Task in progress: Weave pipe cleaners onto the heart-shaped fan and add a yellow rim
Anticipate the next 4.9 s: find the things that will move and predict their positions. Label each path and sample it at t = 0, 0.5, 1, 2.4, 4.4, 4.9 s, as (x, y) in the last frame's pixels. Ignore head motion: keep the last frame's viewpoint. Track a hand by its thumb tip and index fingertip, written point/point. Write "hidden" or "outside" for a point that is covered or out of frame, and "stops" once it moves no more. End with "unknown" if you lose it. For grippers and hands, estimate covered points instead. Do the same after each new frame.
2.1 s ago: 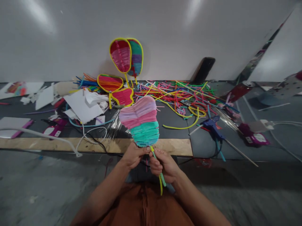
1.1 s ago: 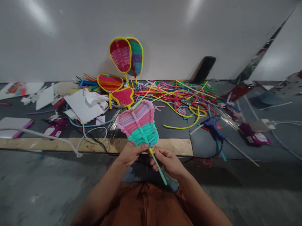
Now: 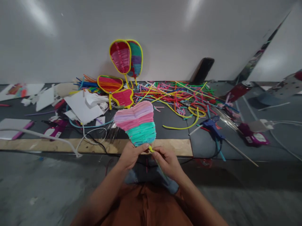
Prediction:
pink and mint heart-shaped fan: (138, 126) (142, 123) (139, 125) (130, 124) hidden hidden
yellow pipe cleaner: (151, 149) (150, 155) (155, 146) (159, 169) hidden hidden
blue hot glue gun: (212, 127) (212, 127) (212, 127) (233, 114) (273, 121) (261, 121)
left hand: (150, 145)/(148, 143) (149, 149)/(148, 147) (155, 143)/(152, 143) (144, 140)/(142, 140) unknown
right hand: (153, 153)/(150, 154) (154, 153)/(148, 161) (156, 148)/(153, 148) (233, 124)/(229, 121) (251, 136)/(269, 125) (257, 137)/(264, 126)

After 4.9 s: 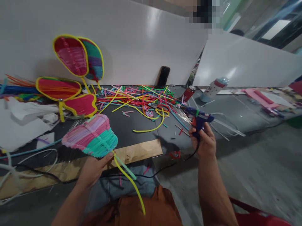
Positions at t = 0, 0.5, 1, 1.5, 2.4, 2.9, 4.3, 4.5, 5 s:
pink and mint heart-shaped fan: hidden hidden (92, 135) (96, 136) (83, 135) (90, 136) (74, 138) (77, 139) (71, 137)
yellow pipe cleaner: hidden hidden (130, 171) (124, 155) (118, 158) (123, 151) (119, 159) (123, 152) (118, 157)
blue hot glue gun: (201, 119) (179, 125) (171, 129) stops
right hand: (200, 130)/(203, 121) (181, 130)/(179, 122) (118, 172)/(120, 163) (128, 152)/(128, 151) (121, 166)/(122, 168) (126, 149)/(126, 155) (121, 166)/(123, 166) (131, 148)/(130, 150) (116, 172)/(117, 175)

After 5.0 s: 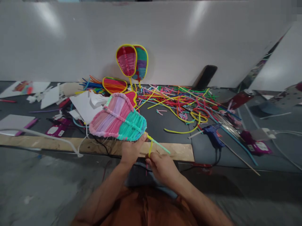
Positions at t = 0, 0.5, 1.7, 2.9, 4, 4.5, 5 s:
pink and mint heart-shaped fan: (123, 120) (130, 123) (121, 120) (123, 122) (124, 121) (121, 120) (125, 120)
right hand: (148, 159)/(148, 161) (162, 141)/(162, 146) (154, 157)/(154, 160) (150, 158)/(151, 163) (165, 141)/(163, 146) (156, 153)/(155, 157) (161, 139)/(160, 146)

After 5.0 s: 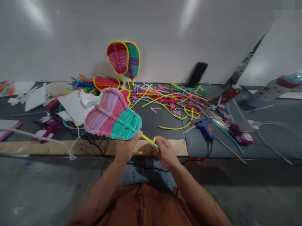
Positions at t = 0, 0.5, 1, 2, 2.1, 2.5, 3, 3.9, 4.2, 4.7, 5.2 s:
pink and mint heart-shaped fan: (119, 120) (123, 120) (125, 122) (110, 122) (107, 121) (119, 118) (120, 120) (103, 124) (105, 121) (110, 123) (110, 120)
yellow pipe cleaner: (151, 142) (150, 140) (149, 139) (148, 137) (148, 137) (153, 142) (152, 142) (150, 135) (147, 133) (149, 135) (151, 138)
right hand: (156, 136)/(155, 143) (157, 139)/(153, 145) (153, 143)/(151, 145) (149, 146)/(147, 152) (151, 145)/(150, 151) (156, 139)/(155, 142) (158, 139)/(157, 142) (155, 140)/(152, 142) (156, 142)/(154, 137) (155, 141)/(152, 137) (157, 141)/(155, 141)

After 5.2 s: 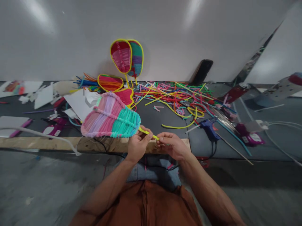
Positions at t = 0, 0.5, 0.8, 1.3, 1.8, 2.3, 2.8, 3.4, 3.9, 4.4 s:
pink and mint heart-shaped fan: (113, 118) (111, 116) (108, 121) (116, 114) (150, 116) (152, 119) (152, 119) (152, 123) (151, 124) (154, 123)
yellow pipe cleaner: (153, 136) (152, 136) (153, 135) (153, 134) (148, 139) (148, 142) (148, 142) (154, 146) (152, 149) (152, 149)
yellow pipe cleaner: (185, 127) (185, 127) (185, 127) (185, 127) (185, 127) (185, 127) (185, 127) (185, 127) (185, 127) (192, 122)
left hand: (152, 134)/(146, 132) (152, 134)/(146, 132) (152, 132)/(146, 131) (154, 135)/(152, 133) (150, 141)/(149, 138) (136, 157)/(148, 149) (135, 154)/(140, 149) (157, 167)/(153, 175) (146, 157)/(145, 160) (149, 118)/(151, 112)
right hand: (159, 139)/(158, 139) (157, 137)/(158, 135) (159, 138)/(156, 136) (157, 139)/(154, 142) (168, 142)/(164, 139) (174, 143)/(170, 141) (166, 145)/(163, 144) (152, 154)/(154, 163) (160, 156)/(160, 162) (173, 126)/(171, 127)

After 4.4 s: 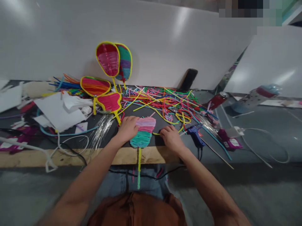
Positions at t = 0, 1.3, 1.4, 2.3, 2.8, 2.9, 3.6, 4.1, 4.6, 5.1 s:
pink and mint heart-shaped fan: (143, 132) (143, 127) (145, 124) (144, 112) (144, 112) (144, 113) (145, 138) (141, 149) stops
yellow pipe cleaner: (140, 159) (145, 159) (142, 155) (141, 140) (139, 140) (139, 141) (143, 107) (144, 123) stops
yellow pipe cleaner: (180, 131) (170, 133) (170, 131) (169, 124) (169, 124) (169, 124) (149, 118) (170, 128) stops
left hand: (137, 126)/(140, 120) (146, 140)/(141, 135) (146, 134)/(141, 130) (144, 124)/(139, 118) (144, 125)/(140, 118) (144, 125)/(141, 119) (144, 122)/(144, 115) (142, 131)/(144, 127) (144, 130)/(145, 129) (144, 129)/(143, 130)
right hand: (161, 135)/(160, 136) (153, 136)/(148, 136) (155, 133)/(149, 133) (149, 127)/(145, 127) (149, 127)/(146, 126) (150, 126)/(146, 125) (151, 119)/(149, 122) (149, 128)/(147, 130) (150, 129)/(147, 131) (153, 125)/(150, 123)

